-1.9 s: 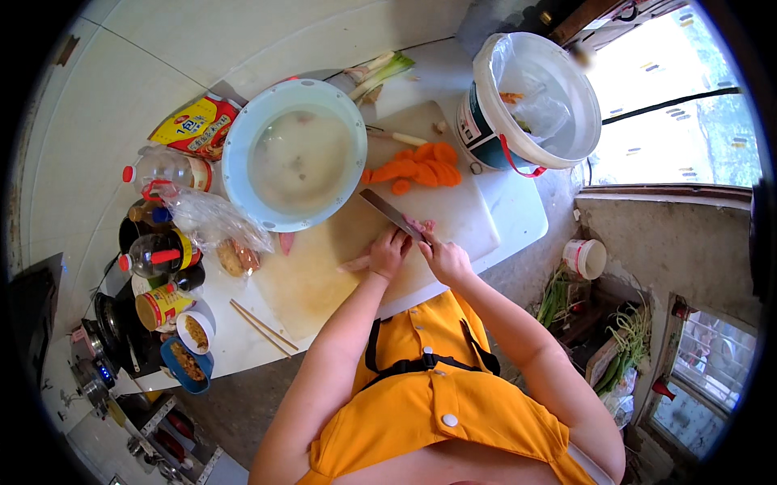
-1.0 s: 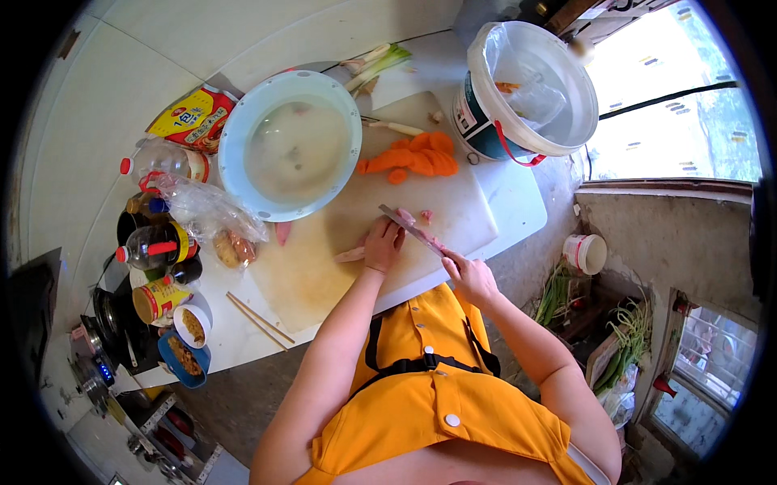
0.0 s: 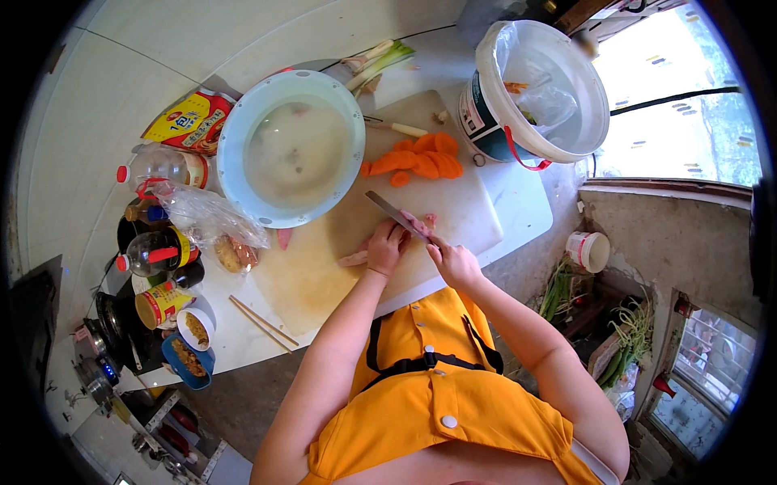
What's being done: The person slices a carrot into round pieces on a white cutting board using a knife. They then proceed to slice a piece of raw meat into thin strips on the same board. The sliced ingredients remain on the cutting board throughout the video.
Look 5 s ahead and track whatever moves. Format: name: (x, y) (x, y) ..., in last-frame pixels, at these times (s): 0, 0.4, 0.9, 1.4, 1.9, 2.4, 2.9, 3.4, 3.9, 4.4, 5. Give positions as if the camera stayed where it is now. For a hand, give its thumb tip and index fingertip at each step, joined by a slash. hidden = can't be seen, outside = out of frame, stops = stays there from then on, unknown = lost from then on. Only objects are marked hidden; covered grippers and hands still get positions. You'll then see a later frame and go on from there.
steel cleaver: (406, 222) (414, 228) (400, 218) (427, 227) (423, 245) (403, 226) (425, 241) (410, 231) (432, 231) (426, 237) (425, 248)
right hand: (429, 248)/(432, 237) (436, 254)/(439, 242) (423, 244)/(427, 233) (449, 253)/(450, 245) (446, 272)/(447, 263) (427, 253)/(430, 243) (445, 266)/(447, 255) (430, 258)/(436, 243) (454, 259)/(454, 253) (448, 265)/(450, 257) (448, 277)/(450, 266)

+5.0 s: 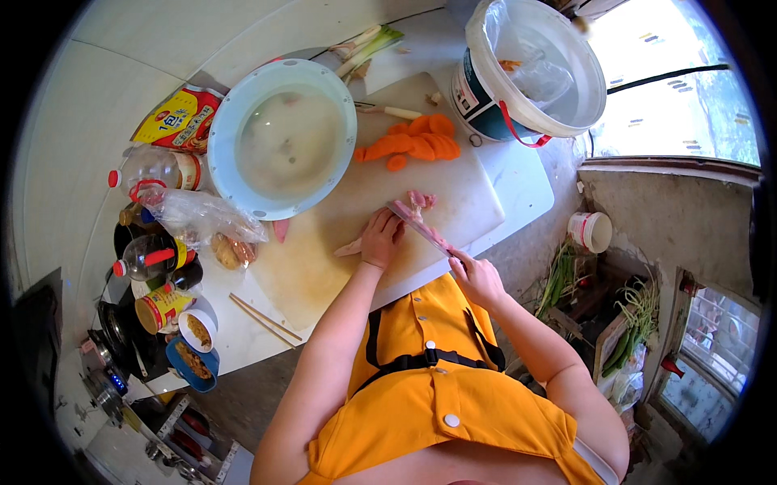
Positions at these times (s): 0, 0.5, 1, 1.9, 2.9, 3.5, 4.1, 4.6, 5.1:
steel cleaver: (426, 233) (394, 208) (417, 222) (426, 223) (402, 211) (404, 212) (426, 233) (380, 193) (432, 198)
piece of raw meat: (364, 242) (363, 243) (363, 244) (364, 243) (362, 243) (363, 243) (367, 242) (367, 240) (379, 232)
right hand: (451, 262)/(453, 251) (422, 234)/(425, 227) (436, 249)/(440, 239) (448, 248)/(449, 242) (423, 241)/(426, 233) (423, 241)/(427, 230) (443, 261)/(443, 247) (402, 219)/(410, 209) (457, 221)/(458, 224)

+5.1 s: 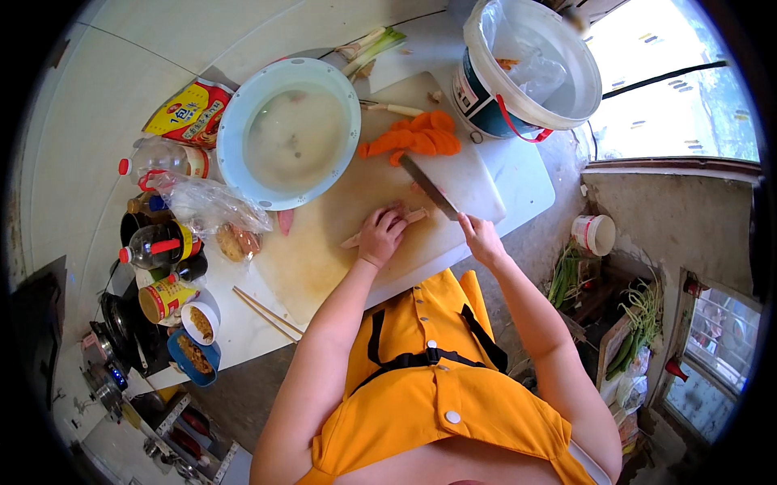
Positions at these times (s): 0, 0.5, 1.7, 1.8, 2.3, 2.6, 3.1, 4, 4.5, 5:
steel cleaver: (435, 194) (429, 217) (450, 208) (447, 207) (432, 221) (430, 218) (431, 220) (436, 218) (432, 208) (457, 196)
piece of raw meat: (382, 228) (375, 234) (373, 233) (372, 233) (384, 225) (385, 226) (383, 227) (376, 234) (367, 236) (367, 236)
pile of raw meat slices: (419, 188) (431, 178) stops
left hand: (400, 231)/(404, 223) (418, 224)/(417, 217) (407, 228)/(409, 210) (406, 228)/(407, 208) (392, 215)/(387, 202) (397, 225)/(395, 215) (404, 224)/(407, 214) (414, 223)/(415, 211) (390, 193)/(407, 190) (415, 193)/(419, 186)
right hand: (459, 216)/(460, 221) (452, 245)/(454, 244) (469, 235)/(471, 237) (467, 235)/(470, 236) (448, 255)/(451, 240) (446, 252)/(451, 240) (452, 251)/(456, 242) (457, 250)/(458, 243) (463, 228)/(456, 249) (478, 224)/(467, 241)

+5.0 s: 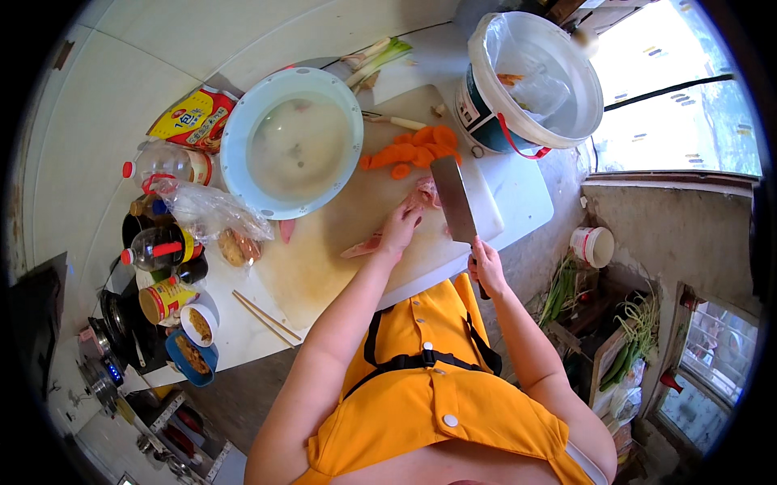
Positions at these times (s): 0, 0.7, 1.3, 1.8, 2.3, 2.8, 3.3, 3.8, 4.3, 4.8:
steel cleaver: (456, 209) (452, 203) (441, 208) (433, 220) (421, 223) (389, 243) (390, 234) (378, 230) (373, 229) (356, 246)
piece of raw meat: (369, 245) (369, 245) (377, 239) (383, 228) (367, 232) (354, 241) (357, 237) (357, 235) (359, 237) (359, 241)
left hand: (415, 205)/(419, 197) (418, 213)/(425, 188) (410, 219)/(403, 205) (383, 231)/(372, 223) (358, 218)/(363, 216) (337, 244)/(320, 237) (365, 257)/(362, 251) (368, 256)/(367, 248) (359, 252)/(349, 244) (359, 253)/(346, 244)
right hand: (476, 238)/(465, 254) (469, 233)/(467, 238) (466, 231)/(464, 227) (461, 241)/(460, 239) (448, 247)/(449, 242) (426, 261)/(428, 251) (421, 244)/(423, 237) (408, 238)/(409, 230) (400, 239)/(403, 230) (389, 255)/(395, 246)

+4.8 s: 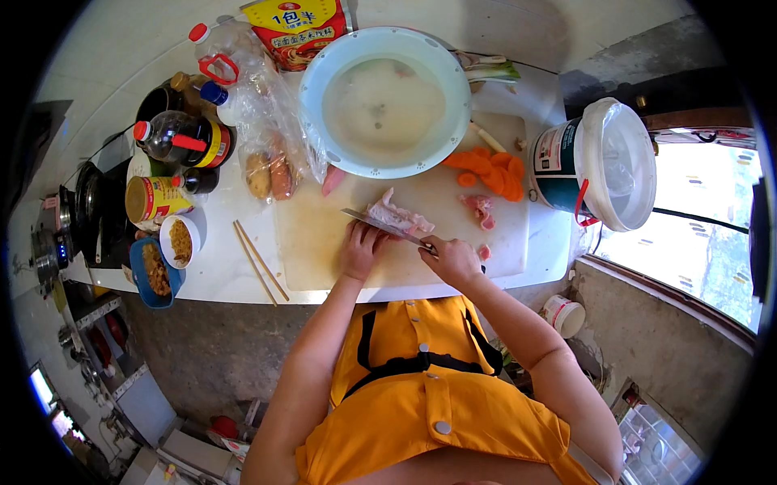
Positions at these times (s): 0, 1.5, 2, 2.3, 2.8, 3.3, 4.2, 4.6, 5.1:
steel cleaver: (391, 229) (371, 224) (443, 236) (446, 232) (466, 233) (448, 250) (465, 247) (456, 237) (454, 248)
piece of raw meat: (388, 226) (380, 224) (382, 231) (382, 234) (387, 234) (383, 235) (425, 226) (432, 229) (431, 225)
pale fatty strip of meat: (401, 215) (401, 215) (389, 210) (391, 211) (406, 203) (406, 190) stops
left hand: (386, 237)/(377, 222) (385, 238)/(379, 227) (379, 241)/(375, 233) (379, 247)/(376, 238) (388, 196)/(384, 183) (377, 243)/(378, 226) (422, 237)/(412, 228) (432, 242)/(441, 230) (438, 232)/(439, 224)
right hand: (422, 252)/(427, 245) (402, 239)/(413, 233) (473, 247)/(475, 246) (475, 251)/(475, 250) (484, 264)/(480, 265) (468, 276)/(470, 274) (466, 278)/(473, 262) (462, 274)/(467, 266) (465, 281)/(466, 274)

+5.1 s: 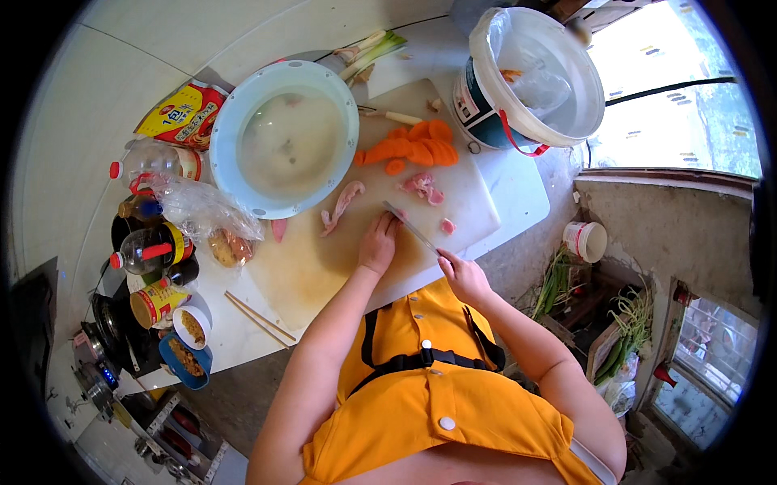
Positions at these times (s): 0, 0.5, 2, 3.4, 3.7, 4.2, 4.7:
steel cleaver: (418, 234) (400, 218) (395, 194) (397, 197) (428, 219) (423, 220) (420, 219)
left hand: (399, 226)/(397, 217) (391, 234)/(389, 219) (403, 213)/(402, 204) stops
right hand: (441, 262)/(442, 253) (425, 244)/(428, 237) (421, 219)/(426, 211) (421, 221)/(424, 212) (451, 244)/(452, 235) (449, 246)/(450, 240) (444, 245)/(446, 237)

